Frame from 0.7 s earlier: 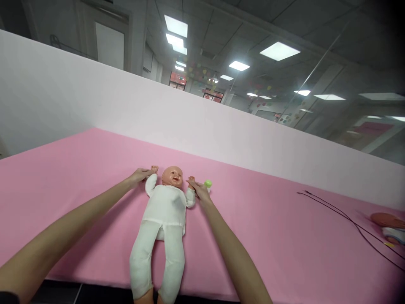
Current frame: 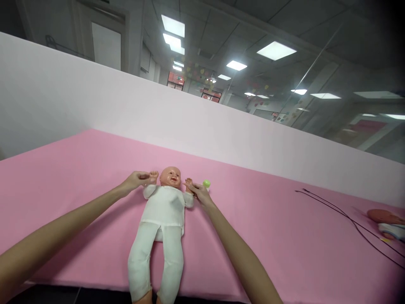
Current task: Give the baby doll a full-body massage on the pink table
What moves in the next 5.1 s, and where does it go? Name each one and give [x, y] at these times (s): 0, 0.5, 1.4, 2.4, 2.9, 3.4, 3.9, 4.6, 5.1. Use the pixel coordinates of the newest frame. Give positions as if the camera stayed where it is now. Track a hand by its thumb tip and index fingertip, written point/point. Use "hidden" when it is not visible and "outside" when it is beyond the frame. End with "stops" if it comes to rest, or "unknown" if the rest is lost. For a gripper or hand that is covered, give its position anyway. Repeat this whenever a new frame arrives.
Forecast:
left hand: [154, 182]/[153, 184] [154, 175]/[152, 178] [158, 175]/[153, 179] [155, 174]/[151, 180] [145, 199]/[148, 194] [156, 175]/[152, 180] [137, 219]/[143, 215] [147, 174]/[144, 176] [126, 183]/[121, 183]

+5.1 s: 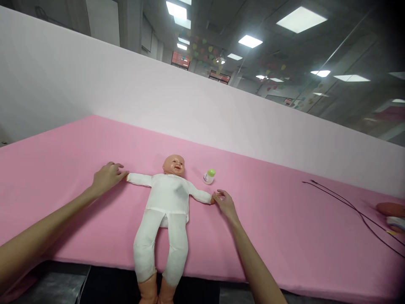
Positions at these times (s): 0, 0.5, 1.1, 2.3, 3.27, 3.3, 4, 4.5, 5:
right hand: [214, 193]/[216, 191] [209, 178]/[210, 168] [193, 185]/[199, 168] [174, 189]/[177, 178] [175, 203]/[177, 188] [174, 202]/[175, 188] [174, 202]/[174, 187] [207, 193]/[208, 187] [212, 197]/[214, 201]

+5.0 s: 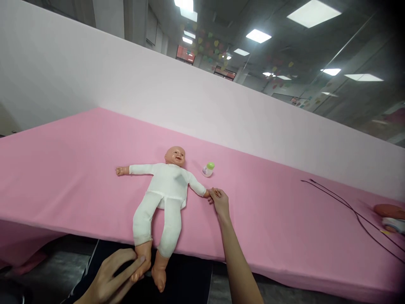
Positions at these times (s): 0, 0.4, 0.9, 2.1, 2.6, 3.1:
left hand: [132, 269]/[144, 259] [138, 228]/[141, 218] [149, 197]/[151, 190] unknown
right hand: [210, 187]/[212, 191] [215, 173]/[213, 180] [197, 167]/[198, 175] [213, 172]/[213, 180] [179, 184]/[179, 185] [210, 171]/[210, 179]

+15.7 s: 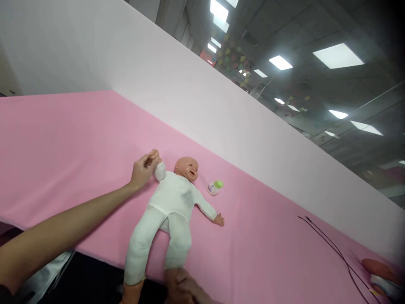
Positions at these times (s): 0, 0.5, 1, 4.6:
left hand: [158, 159]/[155, 164] [161, 162]/[158, 168] [169, 174]/[166, 174] [178, 181]/[178, 177]

